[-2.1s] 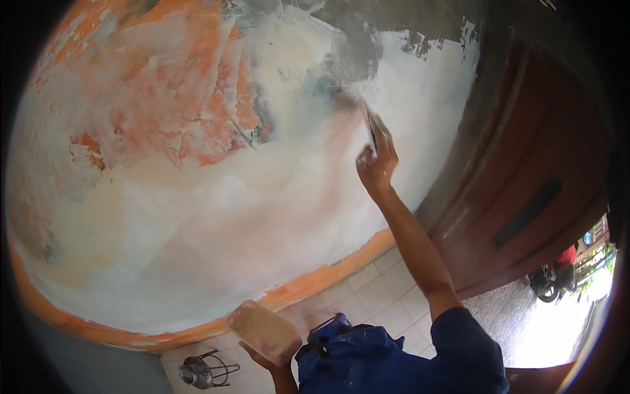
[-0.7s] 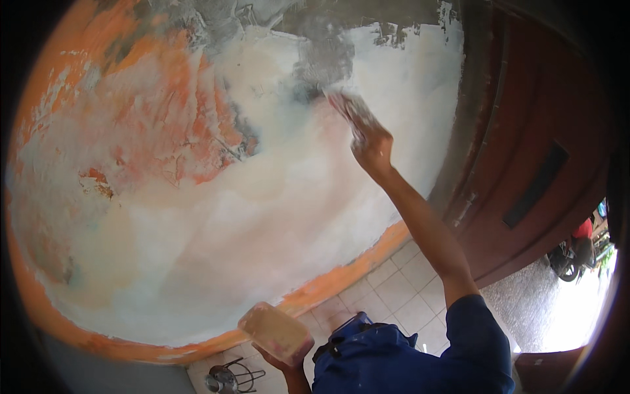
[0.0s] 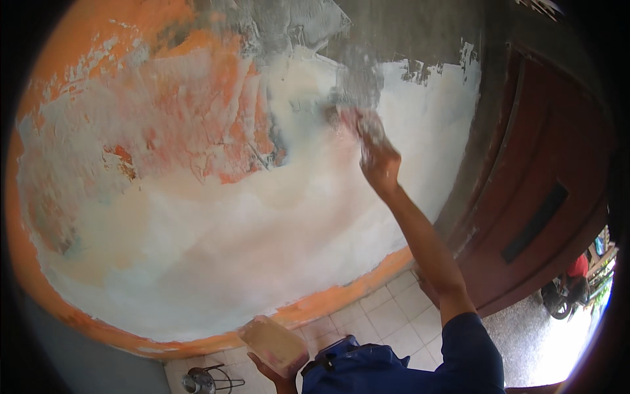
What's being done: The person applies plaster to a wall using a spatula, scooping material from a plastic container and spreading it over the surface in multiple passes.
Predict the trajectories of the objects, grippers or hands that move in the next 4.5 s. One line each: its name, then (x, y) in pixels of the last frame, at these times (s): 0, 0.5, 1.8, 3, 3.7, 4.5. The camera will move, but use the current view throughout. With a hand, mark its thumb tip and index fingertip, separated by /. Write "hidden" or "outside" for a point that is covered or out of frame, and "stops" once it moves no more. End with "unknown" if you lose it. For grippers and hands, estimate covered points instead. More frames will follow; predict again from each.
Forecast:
red plaster-covered spatula: (360, 128) (366, 140) (335, 105) (326, 104) (325, 105) (350, 66)
peach plastic plaster container: (273, 345) (279, 347) (278, 338) (277, 333) (270, 334) (267, 333)
left hand: (249, 355)/(260, 336) (253, 357)/(267, 337) (252, 347)/(264, 329) (254, 342)/(267, 323) (247, 343)/(261, 324) (244, 343)/(258, 323)
right hand: (368, 149)/(357, 130) (378, 161)/(366, 138) (353, 107)/(321, 90) (338, 121)/(323, 103) (338, 133)/(317, 107) (374, 82)/(352, 61)

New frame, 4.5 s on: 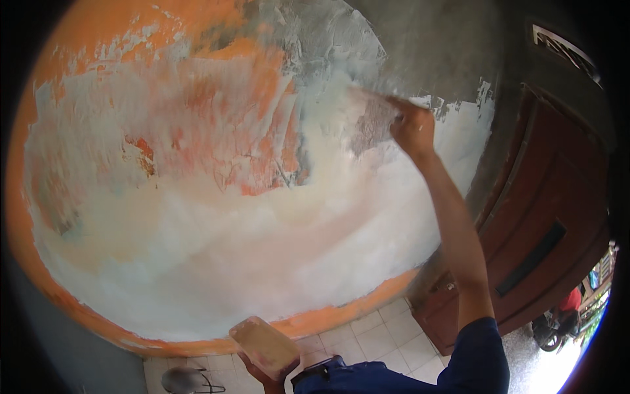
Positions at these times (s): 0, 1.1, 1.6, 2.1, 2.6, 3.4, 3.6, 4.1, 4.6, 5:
red plaster-covered spatula: (379, 98) (354, 51) (354, 67) (333, 121) (338, 144) (343, 107) (332, 20) (312, 70) (330, 34) (360, 84)
peach plastic plaster container: (264, 346) (262, 348) (264, 344) (260, 344) (257, 355) (252, 364) (250, 364) stops
left hand: (239, 353)/(255, 335) (241, 354)/(256, 336) (236, 349)/(252, 332) (233, 351)/(249, 332) (231, 363)/(246, 344) (227, 375)/(240, 353) (227, 374)/(237, 353) (225, 367)/(234, 344) (226, 373)/(235, 352) (223, 371)/(232, 351)
right hand: (399, 117)/(382, 94) (369, 64)/(357, 48) (370, 91)/(359, 71) (357, 141)/(339, 116) (346, 167)/(327, 149) (367, 122)/(333, 102) (356, 40)/(333, 15) (323, 85)/(306, 73) (346, 50)/(332, 33) (381, 99)/(368, 81)

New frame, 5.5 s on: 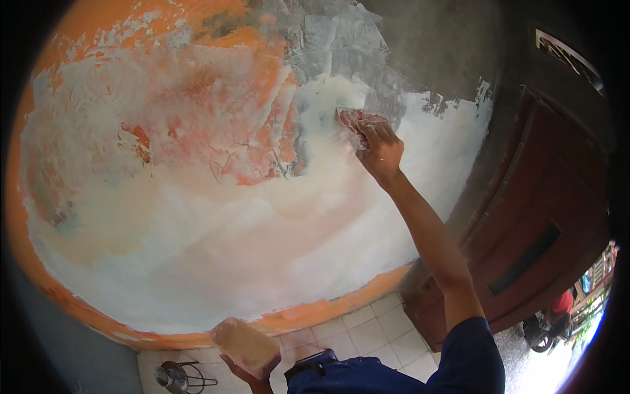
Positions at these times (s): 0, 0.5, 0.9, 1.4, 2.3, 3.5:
red plaster-covered spatula: (358, 125) (333, 76) (342, 122) (322, 110) (320, 108) (246, 226)
peach plastic plaster container: (245, 347) (244, 353) (239, 345) (242, 355) (225, 357) (226, 350)
left hand: (223, 354)/(237, 334) (220, 362)/(229, 342) (216, 355)/(227, 336) (219, 366)/(229, 346) (204, 365)/(215, 344) (198, 354)/(212, 337)
right hand: (369, 139)/(360, 121) (345, 100)/(328, 77) (357, 151)/(335, 131) (330, 140)/(309, 122) (345, 130)/(321, 101) (263, 244)/(251, 223)

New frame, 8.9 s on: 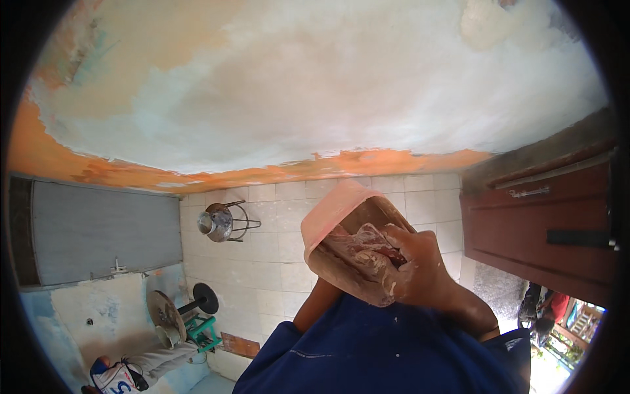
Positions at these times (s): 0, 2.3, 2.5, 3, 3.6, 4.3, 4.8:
red plaster-covered spatula: (362, 252) (406, 169) (422, 131) hidden hidden hidden hidden
peach plastic plaster container: hidden (361, 185) (368, 188) (346, 191) (343, 177) (354, 179) (334, 176)
right hand: (373, 266)/(370, 236) (411, 192)/(411, 170) (436, 148)/(430, 127) unknown

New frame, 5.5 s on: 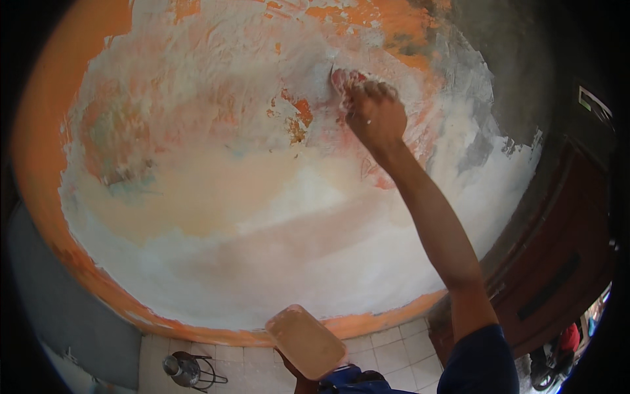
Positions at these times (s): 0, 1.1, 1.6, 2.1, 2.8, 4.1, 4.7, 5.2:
red plaster-covered spatula: (354, 86) (342, 146) (338, 77) (338, 145) (345, 176) (347, 78) (352, 109) (346, 143)
peach plastic plaster container: (305, 342) (293, 339) (296, 343) (296, 343) hidden (294, 347) stops
left hand: (280, 346)/(299, 328) (267, 346)/(286, 326) (267, 352)/(286, 332) (266, 351)/(286, 331) unknown
right hand: (356, 107)/(351, 89) (328, 162)/(330, 143) (354, 102)/(341, 83) (356, 162)/(351, 143) (330, 195)/(332, 172) (340, 102)/(336, 85) (375, 128)/(362, 110) (334, 160)/(328, 138)

